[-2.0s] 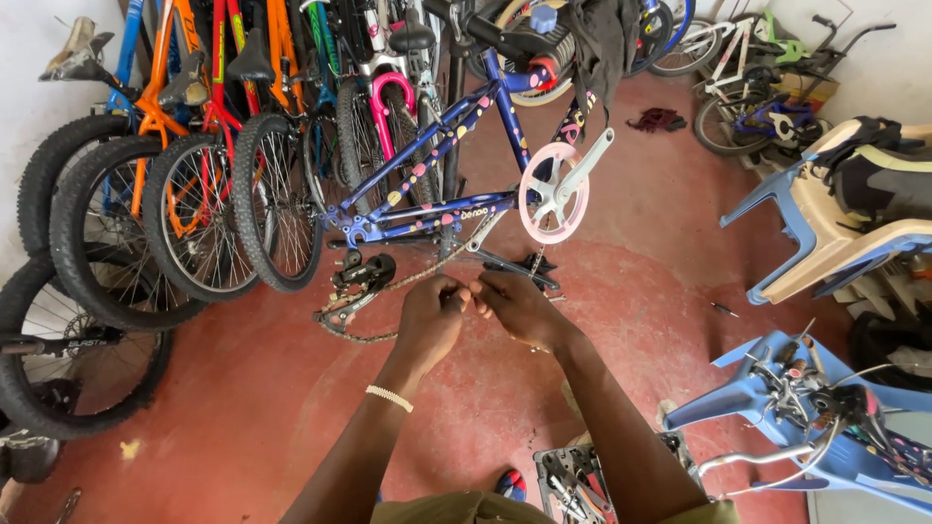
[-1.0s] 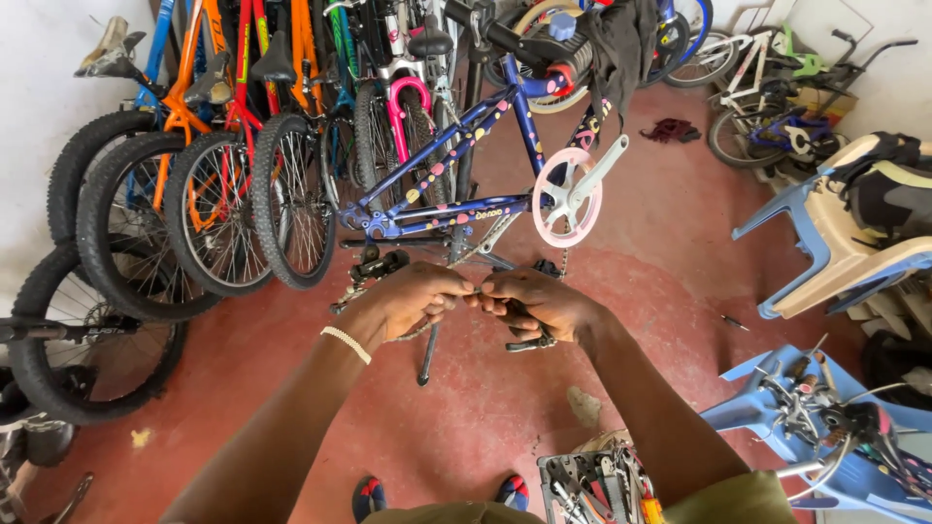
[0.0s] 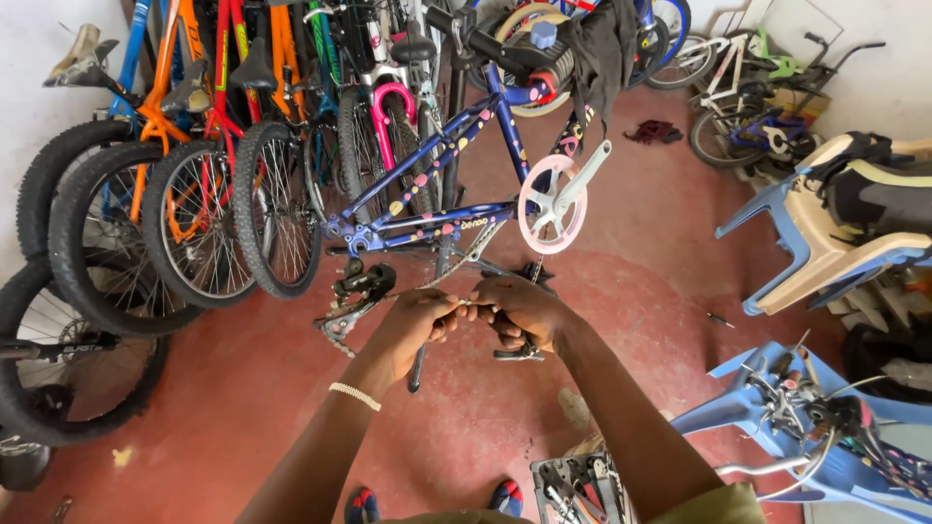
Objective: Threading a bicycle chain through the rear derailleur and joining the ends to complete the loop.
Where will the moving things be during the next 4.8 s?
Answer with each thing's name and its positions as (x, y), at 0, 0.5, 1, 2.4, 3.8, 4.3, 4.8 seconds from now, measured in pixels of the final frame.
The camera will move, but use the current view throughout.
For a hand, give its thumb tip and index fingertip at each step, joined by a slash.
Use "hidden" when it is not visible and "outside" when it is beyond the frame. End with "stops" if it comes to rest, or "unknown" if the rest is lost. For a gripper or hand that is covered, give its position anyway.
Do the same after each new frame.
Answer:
metal bicycle chain: (466, 301) (413, 289) (362, 367) (381, 354) (417, 326) (426, 321) (438, 322)
black-handled chain breaker tool: (517, 346) (506, 308) (457, 319) (457, 321) (475, 285) (472, 285) (485, 294)
left hand: (456, 297)/(462, 307) (468, 337)/(471, 331) (449, 357)/(451, 352) (458, 320)/(451, 317) (454, 297)/(460, 291) (468, 302)/(467, 302) (480, 311)/(480, 307)
right hand: (478, 296)/(472, 303) (519, 242)/(511, 248) (483, 263)/(472, 268) (444, 265)/(440, 290) (470, 279)/(462, 284) (484, 297)/(473, 302) (474, 270)/(492, 298)

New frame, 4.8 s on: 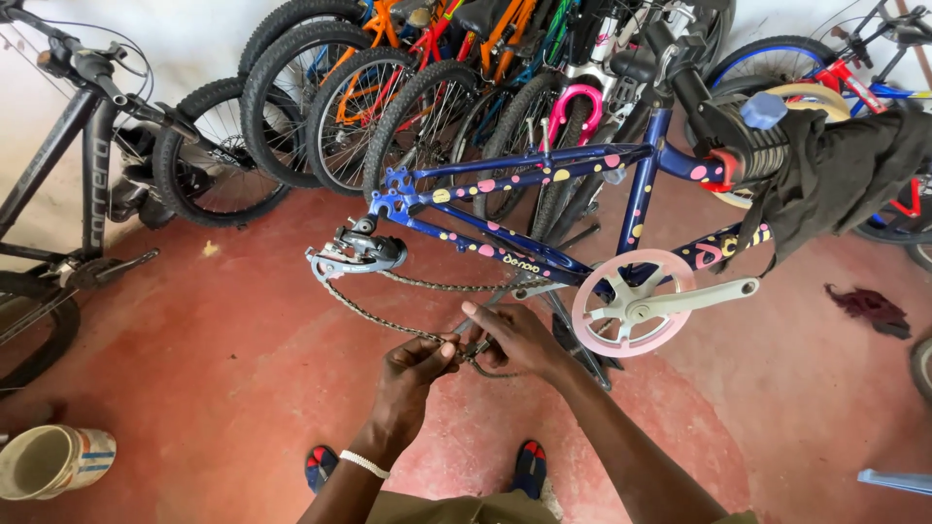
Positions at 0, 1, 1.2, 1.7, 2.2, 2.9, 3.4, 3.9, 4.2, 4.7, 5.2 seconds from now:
metal bicycle chain: (400, 329) (411, 314) (410, 313) (420, 312) (428, 308) (427, 314) (427, 313) (428, 311) (430, 309) (426, 315) (419, 313)
black-handled chain breaker tool: (467, 338) (475, 324) (479, 311) (488, 309) (511, 310) (514, 320) (514, 319) (513, 317) (513, 315) (506, 324) (500, 331)
left hand: (448, 350)/(456, 346) (470, 337)/(470, 321) (465, 330)/(466, 312) (477, 333)/(476, 316) (495, 349)/(493, 330) (496, 352)/(491, 333) (498, 355)/(496, 326) (493, 351)/(497, 332) (498, 332)/(491, 325) (492, 328)/(483, 337) (487, 333)/(474, 336)
right hand: (471, 307)/(473, 347) (486, 294)/(487, 301) (498, 310)/(505, 301) (509, 326)/(498, 321) (512, 338)/(509, 324) (515, 341)/(504, 331) (514, 343)/(502, 331) (508, 347)/(502, 330) (510, 340)/(525, 329) (499, 343)/(497, 344) (531, 313)/(537, 312)

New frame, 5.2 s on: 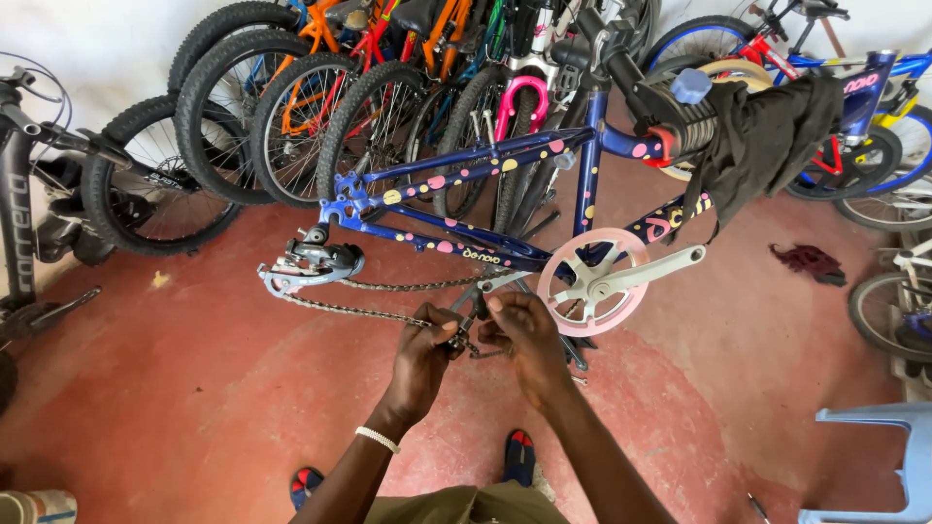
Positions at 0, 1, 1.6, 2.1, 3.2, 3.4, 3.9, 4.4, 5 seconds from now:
metal bicycle chain: (382, 314) (389, 317) (392, 313) (385, 326) stops
black-handled chain breaker tool: (465, 323) (465, 318) (459, 307) (445, 313) (452, 328) (452, 331) (454, 329) (448, 332) (454, 337)
left hand: (452, 326)/(439, 331) (461, 330)/(449, 316) (452, 328)/(469, 317) (442, 324)/(450, 332) (451, 357)/(448, 345) (442, 355)/(452, 346) (443, 358)/(449, 349) (440, 355)/(448, 347) (450, 363)/(460, 348)
right hand: (492, 302)/(500, 301) (476, 319)/(461, 293) (476, 297)/(462, 289) (458, 302)/(447, 287) (452, 285)/(474, 327) (470, 334)/(447, 309) (482, 323)/(448, 294) (468, 313)/(447, 301) (448, 311)/(446, 306)

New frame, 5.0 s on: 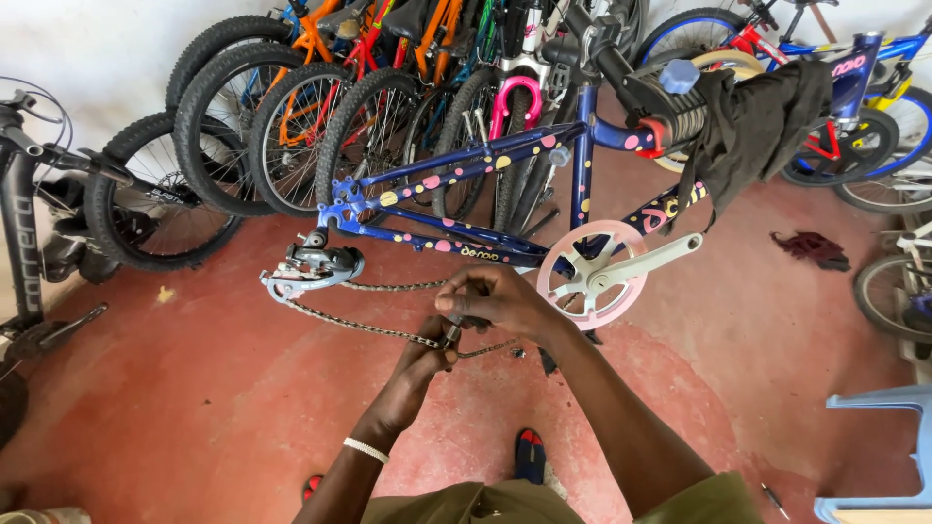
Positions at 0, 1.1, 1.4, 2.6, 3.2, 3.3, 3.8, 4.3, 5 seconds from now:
left hand: (448, 358)/(458, 343) (415, 312)/(459, 339) (419, 313)/(458, 337) (443, 319)/(447, 331) (428, 309)/(455, 330) (426, 306)/(450, 327) (432, 302)/(450, 325) (416, 296)/(451, 321) (430, 304)/(455, 338)
right hand: (444, 307)/(442, 302) (476, 290)/(453, 292) (476, 293)/(455, 294) (453, 296)/(454, 284) (475, 298)/(462, 270) (483, 265)/(470, 272) (470, 294)/(450, 286) (473, 293)/(467, 277) (458, 289)/(444, 278)

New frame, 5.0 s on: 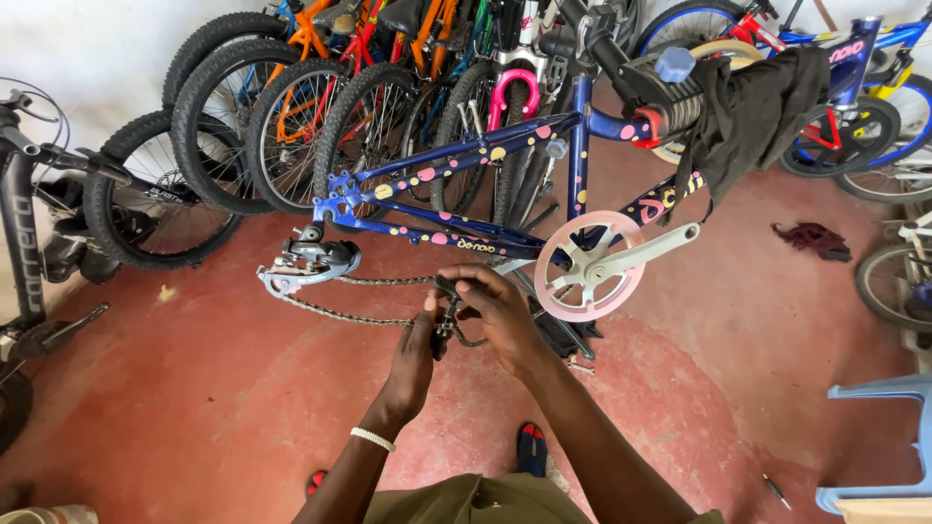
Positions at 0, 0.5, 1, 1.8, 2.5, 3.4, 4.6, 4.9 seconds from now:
metal bicycle chain: (376, 322) (373, 322) (375, 327) (384, 323) (390, 319) (391, 317) (380, 299) (381, 299)
black-handled chain breaker tool: (447, 313) (440, 311) (449, 311) (453, 298) (455, 306) (449, 309) (415, 304) (413, 303)
left hand: (427, 296)/(453, 330) (422, 292)/(448, 313) (433, 310)/(454, 316) (443, 308)/(457, 329) (483, 337)/(463, 333) (467, 338)/(447, 333) (449, 306)/(447, 321) (444, 290)/(449, 314)
right hand: (455, 281)/(442, 270) (455, 291)/(451, 312) (435, 312)/(467, 349) (460, 302)/(455, 321) (470, 284)/(466, 263) (471, 276)/(452, 281) (465, 318)/(463, 317) (464, 308)/(463, 308)

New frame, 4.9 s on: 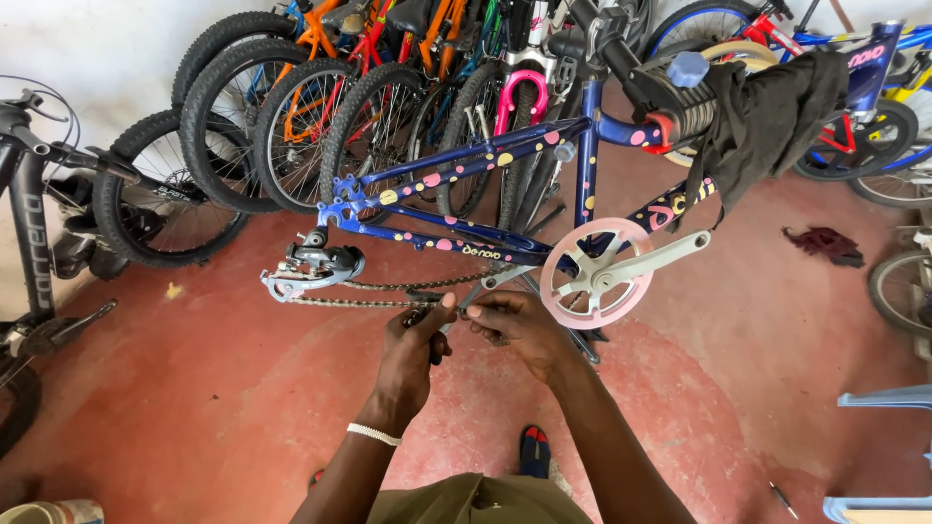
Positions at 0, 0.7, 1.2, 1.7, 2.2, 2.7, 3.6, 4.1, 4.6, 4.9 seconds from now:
metal bicycle chain: (387, 303) (381, 290) (379, 298) (379, 298) (373, 290) (374, 292) (366, 281) (363, 282) (360, 293) (358, 288)
black-handled chain breaker tool: (419, 307) (404, 289) (403, 292) (405, 293) (395, 285) (392, 286) (390, 275) (393, 270) (390, 276) (385, 276)
left hand: (451, 295)/(455, 318) (445, 289)/(425, 305) (437, 286)/(426, 306) (426, 282)/(425, 300) (422, 277)/(413, 296) (421, 279)/(411, 299) (429, 276)/(415, 293) (428, 269)/(423, 282) (420, 269)/(416, 288) (428, 273)/(414, 294)
right hand: (471, 312)/(470, 312) (452, 307)/(457, 311) (456, 304)/(460, 307) (447, 297)/(446, 293) (438, 296)/(440, 287) (432, 304)/(436, 292) (445, 288)/(452, 295) (442, 279)/(447, 285) (436, 275)/(437, 285) (434, 294)/(436, 294)

